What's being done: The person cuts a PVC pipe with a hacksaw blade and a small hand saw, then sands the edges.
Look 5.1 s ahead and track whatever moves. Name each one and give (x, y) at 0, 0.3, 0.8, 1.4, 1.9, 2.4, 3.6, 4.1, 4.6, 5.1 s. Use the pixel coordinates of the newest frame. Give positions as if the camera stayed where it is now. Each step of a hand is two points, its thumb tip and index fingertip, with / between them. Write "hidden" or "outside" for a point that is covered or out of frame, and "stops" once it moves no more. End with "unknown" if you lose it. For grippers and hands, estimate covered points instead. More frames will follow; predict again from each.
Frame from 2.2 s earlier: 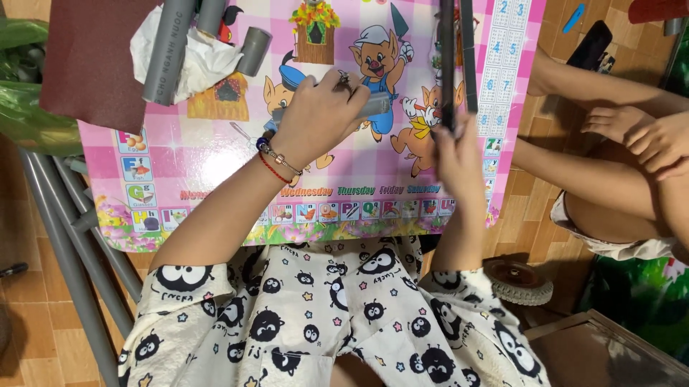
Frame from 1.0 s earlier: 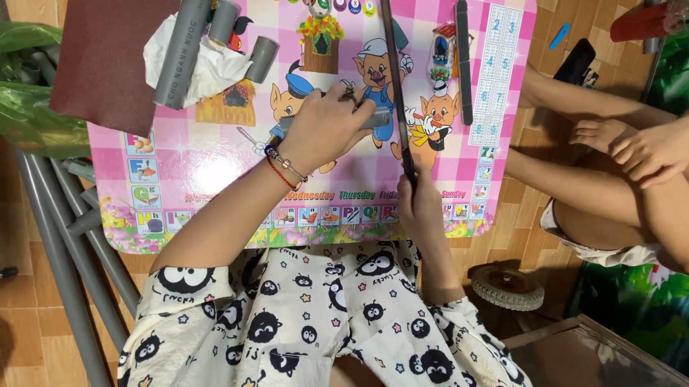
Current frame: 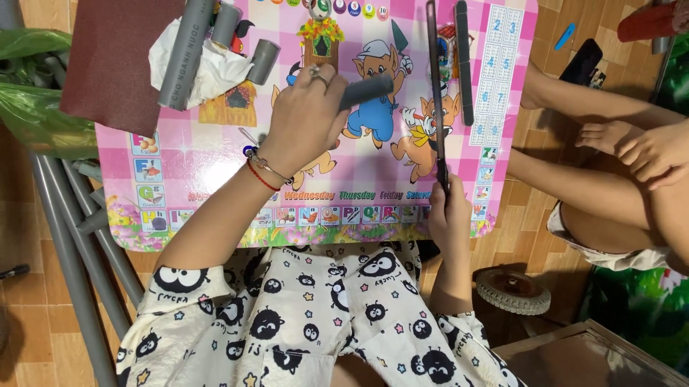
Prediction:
gray PVC pipe piece: (357, 94) (356, 31) (380, 9) (361, 58) (302, 126) (243, 147) (207, 136) (202, 134) (210, 140) (209, 136)
small black-handled hand saw: (437, 102) (467, 89) (477, 99) (478, 97) (407, 114) (403, 108) (375, 116) (360, 135) (347, 141) (346, 122)
left hand: (345, 108)/(342, 80) (344, 50)/(338, 12) (364, 31)/outside (342, 89)/(347, 52) (296, 142)/(286, 112) (235, 156)/(218, 147) (203, 147)/(186, 142) (199, 146)/(183, 143) (217, 149)/(194, 144) (213, 149)/(192, 146)
right hand: (439, 188)/(434, 177) (444, 179)/(437, 167) (448, 186)/(442, 174) (456, 174)/(446, 168) (429, 172)/(420, 161) (407, 190)/(411, 186) (402, 194)/(409, 190) (403, 204)/(406, 199) (400, 202)/(394, 191) (386, 187)/(381, 173)

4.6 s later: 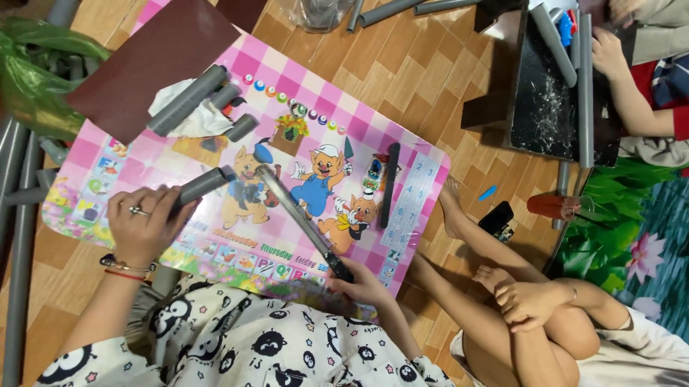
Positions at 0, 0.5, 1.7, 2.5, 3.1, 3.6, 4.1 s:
gray PVC pipe piece: (194, 189) (193, 185) (281, 177) (319, 177) (308, 163) stops
small black-handled hand saw: (304, 221) (308, 207) (337, 194) (339, 188) (350, 194) stops
left hand: (192, 196)/(175, 187) (188, 194)/(172, 187) (273, 184)/(278, 167) (312, 181)/(321, 169) (315, 132)/(293, 148) outside/(429, 20) outside
right hand: (333, 286)/(330, 275) (325, 269)/(324, 256) (334, 254)/(327, 255) (333, 243)/(330, 244) (354, 212)/(353, 212) (426, 78)/(444, 43) (411, 79)/(428, 55)

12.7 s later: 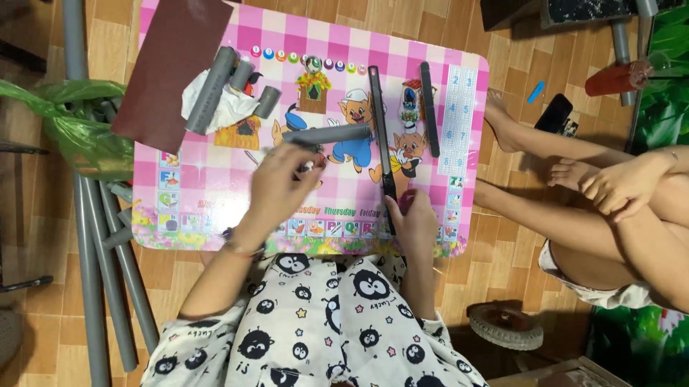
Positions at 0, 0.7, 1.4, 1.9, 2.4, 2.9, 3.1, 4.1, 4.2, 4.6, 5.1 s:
gray PVC pipe piece: (327, 134) (357, 127) (356, 127) (358, 125) (356, 128) (355, 128) (357, 129) (351, 124) stops
small black-handled hand saw: (383, 145) (374, 137) (372, 135) (368, 118) (369, 124) (370, 124) (365, 115) (391, 115) (391, 115) (374, 123) (407, 118)
left hand: (318, 170)/(313, 159) (360, 130)/(353, 117) (360, 129)/(354, 119) (360, 128)/(356, 117) (359, 131)/(357, 120) (359, 137)/(358, 125) (362, 136)/(358, 126) (343, 112)/(343, 107) (350, 115)/(344, 112) (346, 107)/(344, 108) (347, 130)/(342, 114)
right hand: (386, 197)/(404, 197) (386, 199)/(381, 199) (381, 198)/(380, 200) (381, 185)/(382, 190) (379, 191)/(381, 193) (378, 188)/(378, 188) (377, 180)/(376, 184) (392, 183)/(384, 184) (393, 183)/(384, 185) (382, 189)/(375, 189) (399, 181)/(394, 185)

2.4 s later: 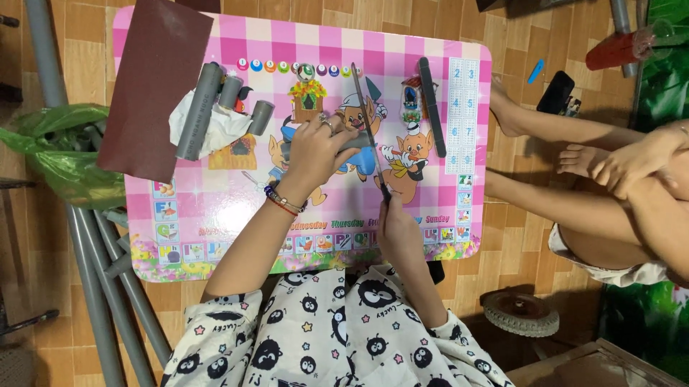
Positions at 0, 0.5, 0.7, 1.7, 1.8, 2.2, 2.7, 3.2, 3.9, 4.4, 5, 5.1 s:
small black-handled hand saw: (369, 134) (370, 135) (364, 126) (391, 124) (392, 124) (374, 134) (408, 126) (427, 62) (383, 129) (371, 137) stops
left hand: (359, 145)/(357, 134) (360, 150)/(358, 138) (363, 150)/(358, 139) (342, 130)/(342, 125) (349, 132)/(344, 130) (344, 125)/(343, 126) (347, 144)/(340, 128) (348, 139)/(339, 124) (348, 146)/(345, 127) stops
right hand: (384, 204)/(387, 205) (383, 201)/(383, 201) (382, 193)/(381, 197) (398, 195)/(389, 196) (399, 195)/(390, 197) (388, 203)/(380, 202) (405, 192)/(400, 196) (422, 115)/(437, 92) (395, 196)/(392, 190) (385, 209)/(383, 195) stops

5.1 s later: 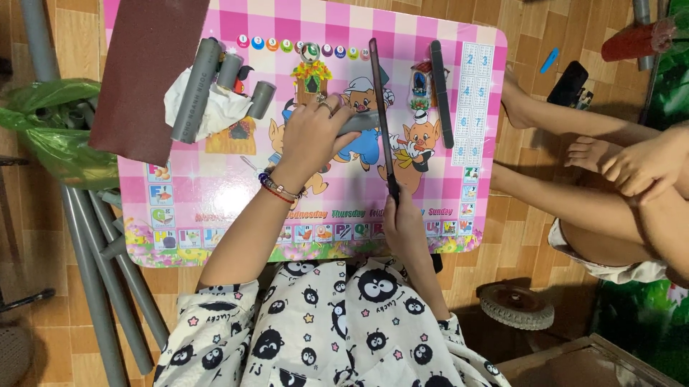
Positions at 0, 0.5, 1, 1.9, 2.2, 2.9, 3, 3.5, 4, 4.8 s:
small black-handled hand saw: (383, 121) (377, 119) (378, 120) (377, 102) (378, 111) (379, 112) (376, 107) (378, 99) (379, 109) (378, 108)
right hand: (394, 196)/(388, 182) (388, 194)/(385, 181) (389, 190)/(386, 191) (387, 181)/(388, 182) (389, 185)/(387, 189) (388, 188)/(388, 190) (386, 186)/(387, 189) (386, 173)/(386, 176) (390, 186)/(390, 189) (387, 182)/(388, 186)

